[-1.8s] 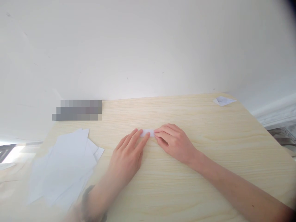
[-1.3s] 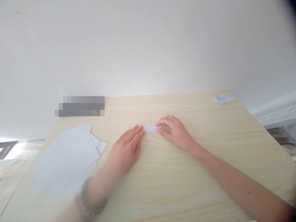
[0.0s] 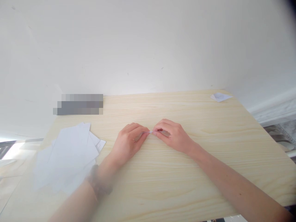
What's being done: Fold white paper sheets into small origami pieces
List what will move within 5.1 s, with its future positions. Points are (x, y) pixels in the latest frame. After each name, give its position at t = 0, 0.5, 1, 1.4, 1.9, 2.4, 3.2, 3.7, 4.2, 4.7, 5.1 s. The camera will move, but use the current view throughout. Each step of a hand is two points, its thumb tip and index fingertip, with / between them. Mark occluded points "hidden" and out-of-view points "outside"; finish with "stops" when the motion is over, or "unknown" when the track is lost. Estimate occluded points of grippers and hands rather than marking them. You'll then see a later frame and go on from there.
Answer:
left hand: (147, 134)/(150, 133) (142, 131)/(145, 130) (143, 132)/(147, 130) (144, 131)/(145, 132) (148, 135)/(148, 132) (149, 137)/(149, 134) (147, 137)/(148, 130) (141, 132)/(145, 129) (142, 133)/(145, 130) (142, 133)/(146, 130) (143, 132)/(144, 125)
right hand: (156, 133)/(155, 134) (159, 128)/(154, 127) (161, 127)/(154, 128) (159, 134)/(156, 135) (157, 134)/(154, 131) (156, 135)/(154, 133) (155, 134)/(153, 130) (155, 134)/(156, 125) (159, 128)/(155, 124) (163, 127)/(157, 129) (161, 131)/(156, 132)

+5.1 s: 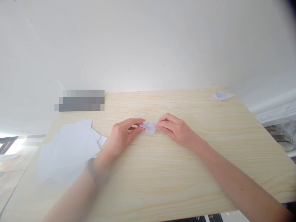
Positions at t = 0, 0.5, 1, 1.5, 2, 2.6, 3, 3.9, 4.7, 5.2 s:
left hand: (144, 129)/(145, 122) (142, 130)/(148, 128) (143, 130)/(148, 128) (147, 132)/(149, 128) (149, 134)/(150, 130) (151, 135)/(151, 130) (150, 134)/(151, 129) (139, 130)/(147, 129) (140, 127)/(145, 123) (139, 128)/(143, 130)
right hand: (162, 128)/(156, 130) (160, 130)/(157, 132) (159, 131)/(158, 127) (158, 130)/(158, 127) (155, 132)/(154, 130) (157, 133)/(153, 130) (156, 133)/(153, 129) (163, 128)/(155, 130) (161, 126)/(158, 124) (163, 124)/(159, 124)

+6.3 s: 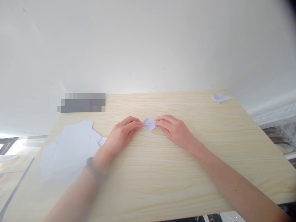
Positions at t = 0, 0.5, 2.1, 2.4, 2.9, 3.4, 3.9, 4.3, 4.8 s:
small white origami boat: (149, 124) (150, 125) (225, 107) stops
white paper sheet: (74, 142) (74, 142) (74, 142) (74, 142) (74, 142) (74, 142) (78, 144) (85, 146) (135, 121)
left hand: (139, 128)/(144, 128) (140, 127)/(142, 125) (149, 132)/(149, 118) (149, 132)/(149, 118) (139, 131)/(140, 118) (107, 125)/(99, 120) (91, 132)/(90, 131) (84, 127)/(86, 134) (148, 134)/(153, 130)
right hand: (162, 125)/(155, 127) (162, 124)/(156, 120) (239, 106)/(241, 104) (203, 113)/(205, 108) (155, 120)/(151, 118) (156, 120)/(152, 119) (156, 121)/(152, 120) (156, 121)/(152, 119) (173, 111)/(170, 110)

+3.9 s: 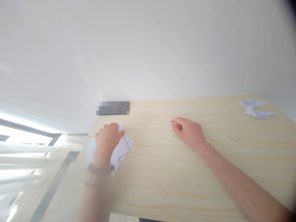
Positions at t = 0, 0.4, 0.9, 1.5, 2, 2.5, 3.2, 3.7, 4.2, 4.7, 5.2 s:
white paper sheet: (110, 141) (116, 142) (159, 123) (171, 121) (172, 124) (171, 125) (173, 120) (174, 131) (173, 132) (172, 132) (171, 132)
left hand: (120, 131)/(119, 131) (117, 127)/(117, 132) (169, 137)/(173, 133) (164, 128)/(159, 118) (160, 129)/(154, 116) (165, 134)/(155, 116) (164, 126)/(164, 123) (159, 121)/(166, 125) (163, 125)/(164, 123) stops
right hand: (176, 125)/(172, 123) (176, 125)/(172, 123) (195, 116)/(190, 115) (188, 117)/(184, 113) (180, 123)/(177, 115) (177, 126)/(177, 114) (182, 124)/(177, 123) (185, 127)/(175, 124) (188, 123)/(176, 123) (178, 128)/(175, 127) (178, 129)/(175, 127)

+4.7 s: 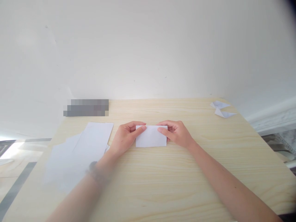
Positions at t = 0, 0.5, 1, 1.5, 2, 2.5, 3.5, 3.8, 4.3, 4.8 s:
white paper sheet: (151, 136) (151, 136) (151, 136) (152, 136) (153, 144) (149, 140) (156, 143) (166, 138) (154, 144) (154, 138)
left hand: (147, 127)/(146, 126) (146, 127)/(146, 126) (146, 127)/(145, 126) (147, 128)/(146, 129) (150, 133)/(150, 134) (146, 128)/(145, 130) (147, 135)/(148, 136) (140, 130)/(143, 131) (148, 133)/(149, 137) (146, 131)/(146, 134)
right hand: (159, 130)/(157, 129) (159, 131)/(156, 129) (159, 131)/(157, 129) (160, 131)/(157, 129) (153, 133)/(153, 135) (162, 133)/(162, 135) (159, 135)/(158, 138) (167, 131)/(166, 134) (164, 136)/(165, 140) (166, 129)/(165, 134)

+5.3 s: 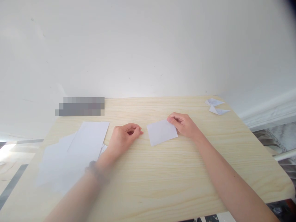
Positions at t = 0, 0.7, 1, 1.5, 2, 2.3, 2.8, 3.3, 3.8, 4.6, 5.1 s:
white paper sheet: (162, 132) (151, 145) (159, 136) (147, 131) (145, 131) (144, 131) (144, 131) (145, 132) (144, 132) (144, 132) (144, 135)
left hand: (141, 129)/(142, 131) (143, 134)/(145, 137) (141, 131)/(143, 133) (144, 133)/(146, 126) (137, 130)/(144, 123) (139, 130)/(141, 122) (140, 132)/(143, 122) (140, 132)/(144, 123) (140, 132)/(144, 123) (139, 131)/(143, 124) (143, 131)/(140, 126)
right hand: (167, 121)/(168, 127) (156, 129)/(155, 134) (164, 122)/(164, 127) (155, 128)/(155, 127) (155, 132)/(147, 124) (156, 131)/(146, 126) (157, 131)/(145, 125) (159, 131)/(146, 127) (159, 130)/(146, 128) (156, 128)/(151, 130) (155, 127)/(152, 124)

